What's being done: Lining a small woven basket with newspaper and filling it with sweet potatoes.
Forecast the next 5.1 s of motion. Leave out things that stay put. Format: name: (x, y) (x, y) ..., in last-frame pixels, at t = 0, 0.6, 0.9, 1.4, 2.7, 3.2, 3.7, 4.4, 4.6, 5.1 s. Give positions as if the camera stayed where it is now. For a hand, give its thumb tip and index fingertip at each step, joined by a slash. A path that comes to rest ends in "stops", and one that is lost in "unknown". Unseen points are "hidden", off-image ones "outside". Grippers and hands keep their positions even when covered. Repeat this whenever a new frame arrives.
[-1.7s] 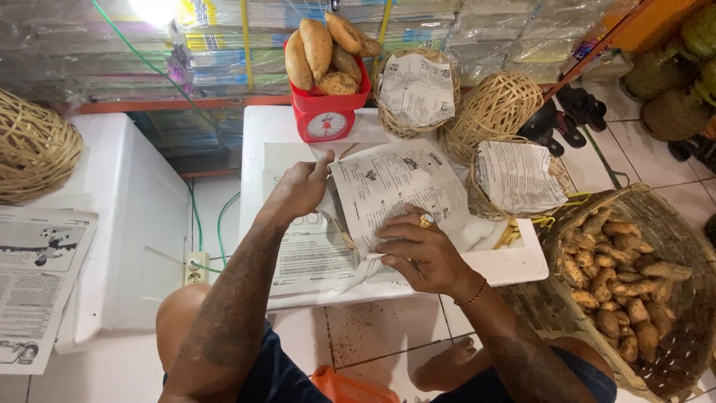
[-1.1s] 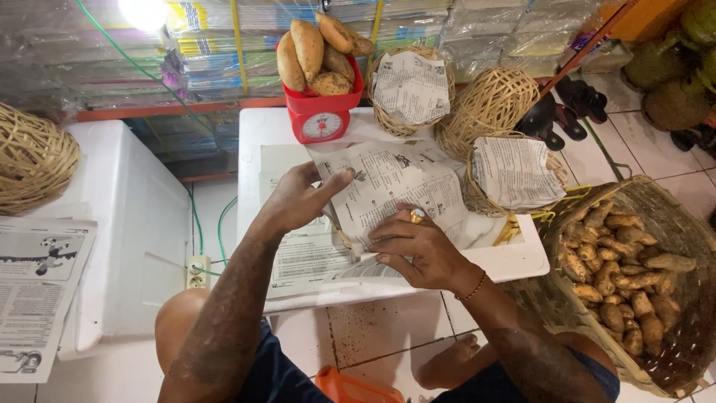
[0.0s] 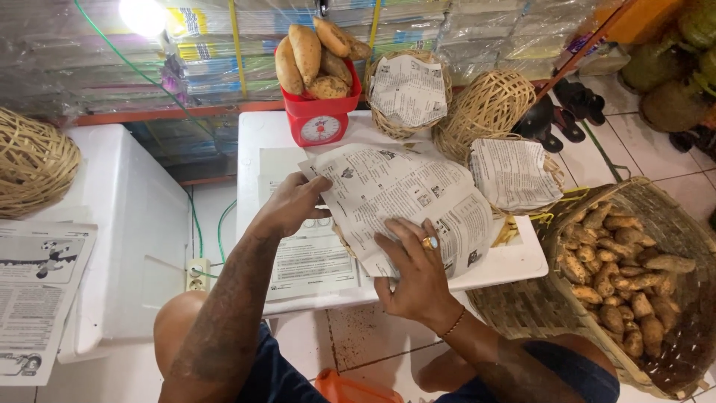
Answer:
printed newspaper sheet: (397, 207) (391, 202) (391, 201) (390, 199) (378, 212) (377, 217) (374, 201) (379, 205) stops
left hand: (329, 179)/(332, 183) (331, 177)/(334, 180) (329, 175)/(332, 178) (352, 207)/(339, 186) (327, 197)/(326, 191) (328, 206)/(321, 195) (336, 198)/(326, 193) (344, 206)/(337, 188) (344, 206)/(327, 178) (346, 216)/(335, 192)
right hand: (378, 268)/(374, 237) (387, 251)/(374, 237) (391, 233)/(383, 226) (387, 234)/(379, 227) (358, 263)/(362, 227) (347, 299)/(340, 249) (366, 279)/(368, 254) (359, 235)/(355, 210) (359, 229)/(354, 210) (358, 231)/(363, 223)

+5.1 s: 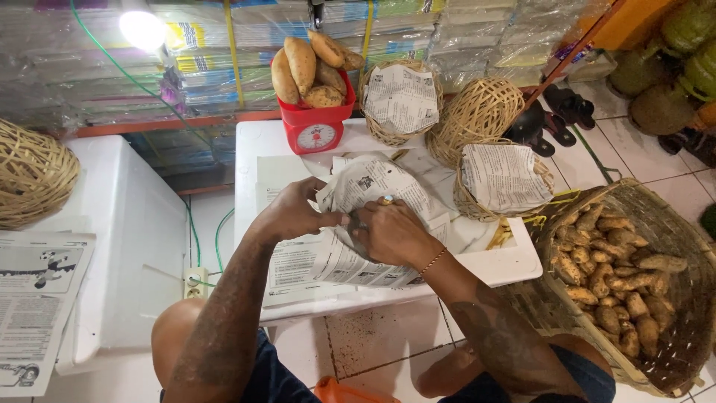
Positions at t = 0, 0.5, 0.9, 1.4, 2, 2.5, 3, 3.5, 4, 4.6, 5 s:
printed newspaper sheet: (375, 210) (373, 207) (371, 206) (373, 205) (381, 209) (379, 211) (387, 222) (394, 199) (399, 195) (389, 201) (382, 207)
small woven basket: hidden hidden (329, 201) (330, 199) (328, 198) (327, 203) (339, 210) (338, 223) (337, 237) (348, 234) (356, 231)
left hand: (343, 219)/(332, 196) (336, 225)/(336, 193) (337, 220)/(337, 198) (336, 224)/(334, 209) (334, 211)/(337, 187) (331, 196)/(341, 188) (340, 218)/(336, 203) (340, 212)/(336, 207) (338, 195)/(330, 209) (330, 184)/(331, 193) (326, 180)/(329, 193)
right hand: (355, 234)/(360, 226) (353, 236)/(355, 222) (344, 234)/(346, 232) (340, 237)/(335, 237) (347, 220)/(343, 208) (362, 202)/(367, 206) (382, 168)/(381, 170) (359, 189)/(380, 135) (366, 263)/(363, 258) (357, 277)/(363, 245) (380, 258)/(372, 254)

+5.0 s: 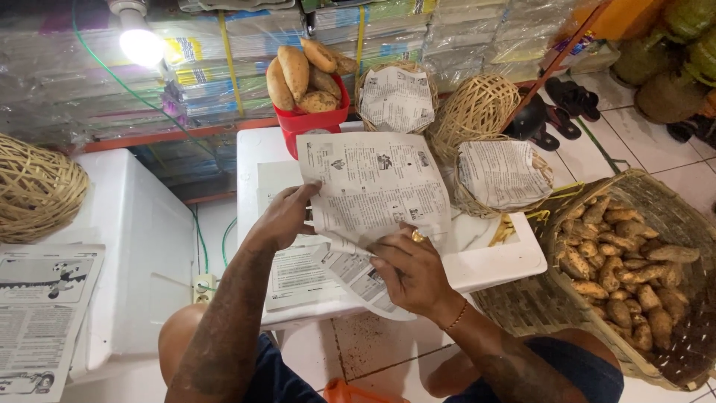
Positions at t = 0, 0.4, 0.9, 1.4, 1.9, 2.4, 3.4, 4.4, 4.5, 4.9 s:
printed newspaper sheet: (375, 207) (392, 212) (449, 195) (390, 208) (387, 212) (396, 210) (377, 225) (387, 207) (392, 207) (388, 218)
small woven basket: (351, 232) (359, 230) (370, 222) (329, 209) hidden hidden hidden hidden hidden hidden
left hand: (320, 183)/(324, 196) (317, 173)/(336, 206) (329, 204)/(326, 205) (326, 210)/(321, 213) (337, 224)/(340, 229) (340, 227)/(334, 240) (349, 233)/(353, 234) (357, 238)/(358, 232) (357, 238)/(358, 235) (351, 242)/(354, 242)
right hand: (373, 257)/(366, 254) (448, 225)/(435, 215) (516, 211)/(499, 198) (403, 268)/(391, 249) (377, 262)/(370, 253) (359, 272)/(359, 255) (377, 245)/(387, 229) (391, 234)/(390, 207) (378, 238)/(375, 203) (373, 244)/(374, 220)

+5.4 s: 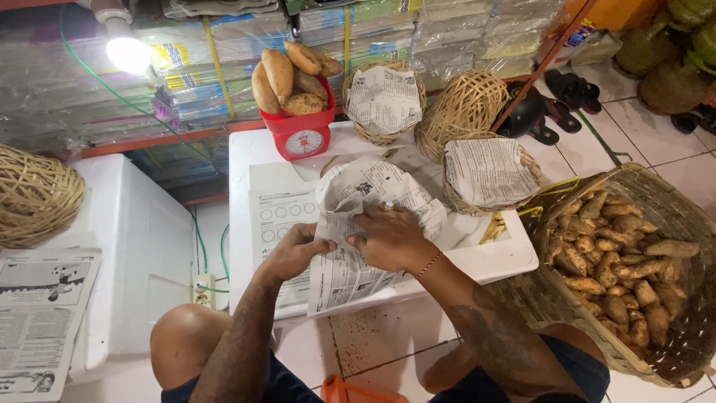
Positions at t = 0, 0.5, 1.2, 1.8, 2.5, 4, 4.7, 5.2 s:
left hand: (336, 247)/(342, 246) (336, 251)/(341, 250) (334, 227)/(321, 243) (337, 222)/(324, 214) (330, 218)/(331, 214) (317, 205)/(330, 203) stops
right hand: (350, 237)/(352, 223) (355, 233)/(354, 220) (348, 238)/(355, 229) (354, 238)/(346, 225) (352, 243)/(349, 234) (367, 236)/(362, 227) (351, 235)/(365, 236) (356, 216)/(350, 220)

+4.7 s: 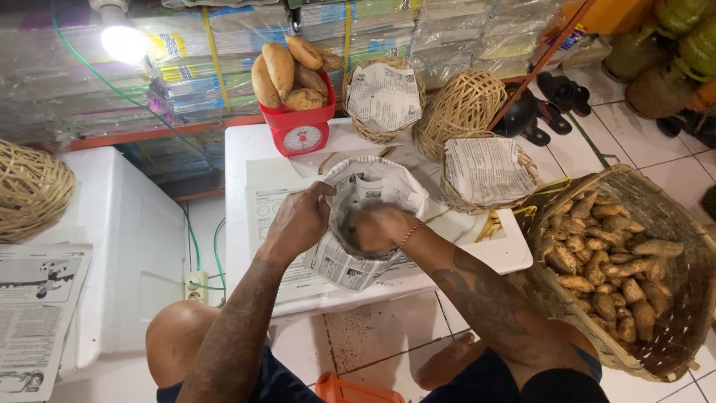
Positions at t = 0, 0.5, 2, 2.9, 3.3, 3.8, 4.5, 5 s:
printed newspaper sheet: (362, 222) (365, 224) (365, 225) (358, 239) (365, 220) (358, 211) (356, 210) (355, 206)
left hand: (322, 200)/(333, 195) (320, 197)/(334, 194) (324, 198)/(337, 197) (328, 201)/(336, 202) (328, 183)/(321, 161) (310, 192)/(313, 178) (316, 190)/(306, 183) (318, 192)/(298, 180)
right hand: (350, 232)/(363, 232) (357, 212)/(350, 217) (376, 223)/(385, 228) (354, 197)/(365, 191) (400, 189)/(395, 185) (400, 196)/(403, 179) (396, 190)/(406, 180) (400, 182)/(411, 167)

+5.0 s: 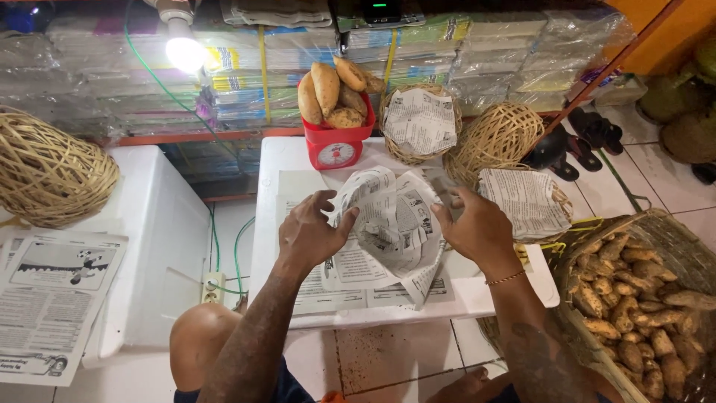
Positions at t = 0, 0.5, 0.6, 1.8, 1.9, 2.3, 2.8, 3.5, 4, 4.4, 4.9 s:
tapered sweet potato: (350, 74) (350, 74) (350, 74) (350, 74) (350, 74) (350, 74) (350, 74) (350, 74) (347, 74) (344, 71) (365, 125)
left hand: (354, 211)/(334, 196) (353, 216)/(344, 202) (346, 209)/(342, 201) (349, 212)/(349, 193) (344, 209)/(347, 194) (343, 222)/(344, 205) (344, 219)/(344, 204) (339, 210)/(343, 199) (343, 207)/(334, 189) (340, 205)/(340, 187) (343, 203)/(340, 188)
right hand: (435, 208)/(446, 194) (434, 211)/(444, 187) (434, 213)/(441, 191) (403, 196)/(405, 182) (404, 192)/(410, 188) (413, 194)/(421, 200) (370, 260)/(380, 268) (372, 227)/(378, 231) (353, 80)/(360, 66) (349, 81)/(349, 57) (373, 128)/(366, 107)

